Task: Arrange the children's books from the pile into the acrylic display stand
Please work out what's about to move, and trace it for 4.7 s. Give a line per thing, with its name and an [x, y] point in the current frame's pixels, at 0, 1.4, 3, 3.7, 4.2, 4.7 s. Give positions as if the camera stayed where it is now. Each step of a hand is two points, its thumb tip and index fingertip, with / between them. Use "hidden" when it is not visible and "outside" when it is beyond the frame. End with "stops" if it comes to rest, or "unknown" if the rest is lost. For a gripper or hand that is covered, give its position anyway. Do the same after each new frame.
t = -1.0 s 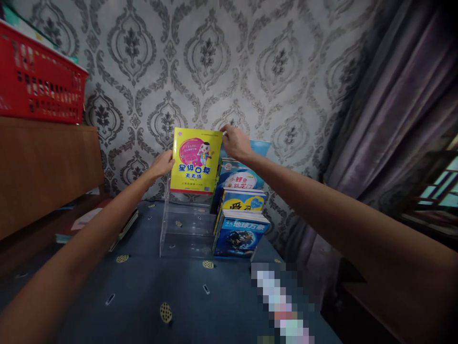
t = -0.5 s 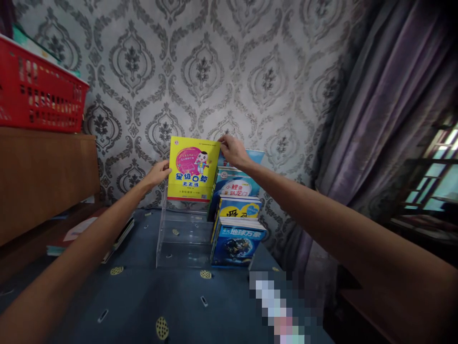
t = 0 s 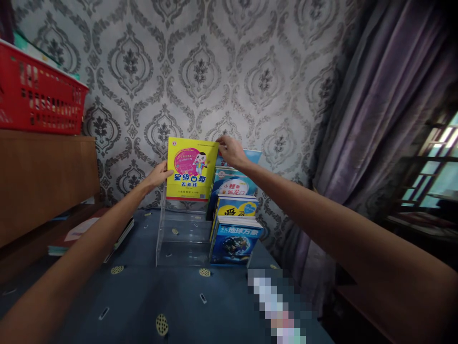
brown hidden-picture book: [77, 229] [94, 229] hidden outside [149, 342] [175, 316]
left hand: [177, 172]/[176, 164] [113, 235]/[107, 233] unknown
right hand: [220, 146]/[214, 143] [181, 317]/[171, 309] [181, 327]/[171, 327] [181, 329]/[171, 329] outside outside

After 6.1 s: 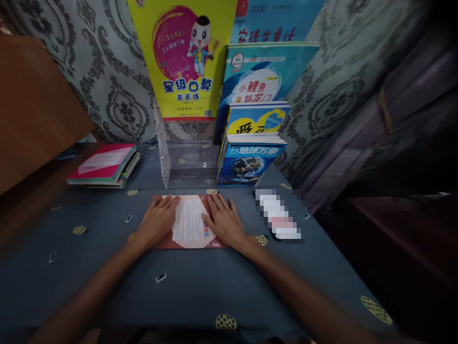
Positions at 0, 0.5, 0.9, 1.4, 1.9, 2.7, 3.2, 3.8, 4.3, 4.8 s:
brown hidden-picture book: [190, 221] [186, 221] [182, 221] [184, 222] [186, 222] [193, 221] [184, 218] [195, 236] stops
left hand: [172, 211]/[179, 199] [159, 213]/[164, 200] [158, 213]/[164, 201] [158, 214]/[164, 201] [179, 242]/[179, 222] [172, 230]/[175, 236] [160, 210]/[160, 216] [167, 215]/[169, 215] [169, 219]/[173, 210] [172, 217]/[174, 211]
right hand: [203, 213]/[207, 198] [202, 214]/[204, 200] [185, 236]/[182, 218] [161, 286]/[154, 252] [210, 267]/[200, 240] [222, 219]/[226, 195] [211, 209]/[209, 204] [214, 217]/[213, 216] [166, 218]/[165, 201] [202, 210]/[200, 197]

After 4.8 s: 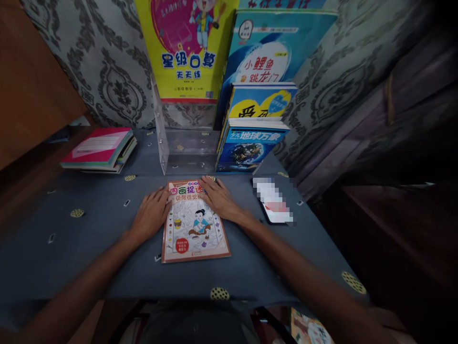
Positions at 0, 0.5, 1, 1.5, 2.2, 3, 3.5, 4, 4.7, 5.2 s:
brown hidden-picture book: [193, 220] [190, 219] [192, 219] [190, 218] [196, 212] [192, 184] [196, 186] [197, 189] [197, 182] [201, 185]
left hand: [171, 201]/[172, 196] [171, 202]/[172, 197] [183, 203]/[188, 191] [182, 203]/[178, 186] [178, 188]/[179, 183] [190, 191]/[187, 185] [187, 192]/[184, 186] [187, 193]/[185, 185] stops
right hand: [200, 195]/[198, 182] [201, 246]/[196, 218] [203, 254]/[194, 229] [204, 244]/[202, 216] [211, 209]/[214, 188] [215, 201]/[214, 186] [222, 208]/[214, 196] unknown

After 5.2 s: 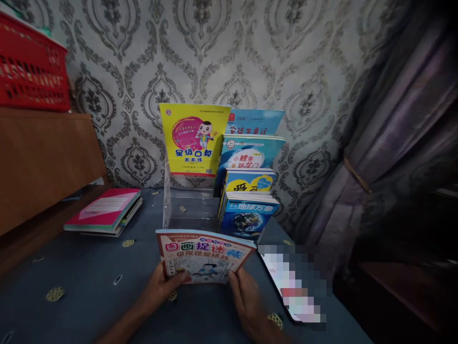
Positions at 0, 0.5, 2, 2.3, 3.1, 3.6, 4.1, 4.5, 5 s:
brown hidden-picture book: [202, 260] [201, 255] [196, 247] [194, 242] [182, 203] [164, 195] [193, 183] [153, 202] [159, 175]
right hand: [230, 270]/[218, 261] [230, 269]/[222, 264] [224, 265]/[215, 265] [223, 261]/[214, 256] [209, 221]/[201, 217] [207, 222]/[197, 213] [221, 207]/[214, 204] [192, 229]/[182, 220] [204, 204]/[193, 196]

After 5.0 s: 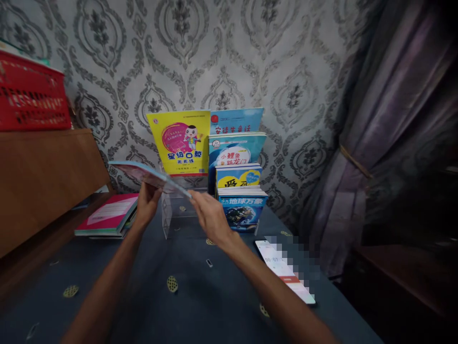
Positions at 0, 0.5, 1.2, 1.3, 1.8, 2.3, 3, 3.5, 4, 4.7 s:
brown hidden-picture book: [152, 179] [164, 149] [172, 154] [173, 154] [179, 158] [180, 169] stops
right hand: [192, 201]/[183, 195] [194, 163]/[191, 165] [199, 163]/[195, 163] [200, 164]/[196, 163] [200, 164]/[199, 157] [191, 155]/[203, 128] [200, 172]/[189, 146] [194, 181]/[186, 165] [194, 183]/[186, 171] [195, 187]/[184, 177]

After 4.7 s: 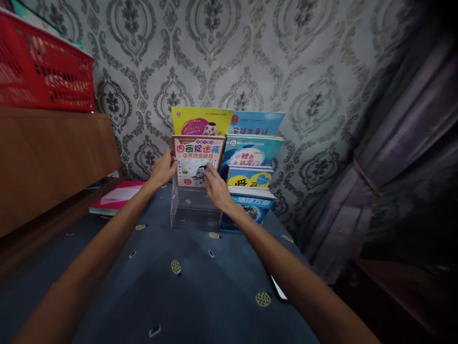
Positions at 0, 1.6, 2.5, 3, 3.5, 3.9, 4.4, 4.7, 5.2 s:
pink book: [119, 196] hidden [150, 258] [175, 265] [182, 268] stops
right hand: [207, 181]/[198, 170] [187, 240]/[174, 231] [173, 247]/[166, 247] [198, 247]/[200, 233] [181, 262]/[176, 241] [190, 257]/[196, 235] [193, 277]/[196, 252] [197, 309]/[197, 267] [206, 298]/[202, 276]

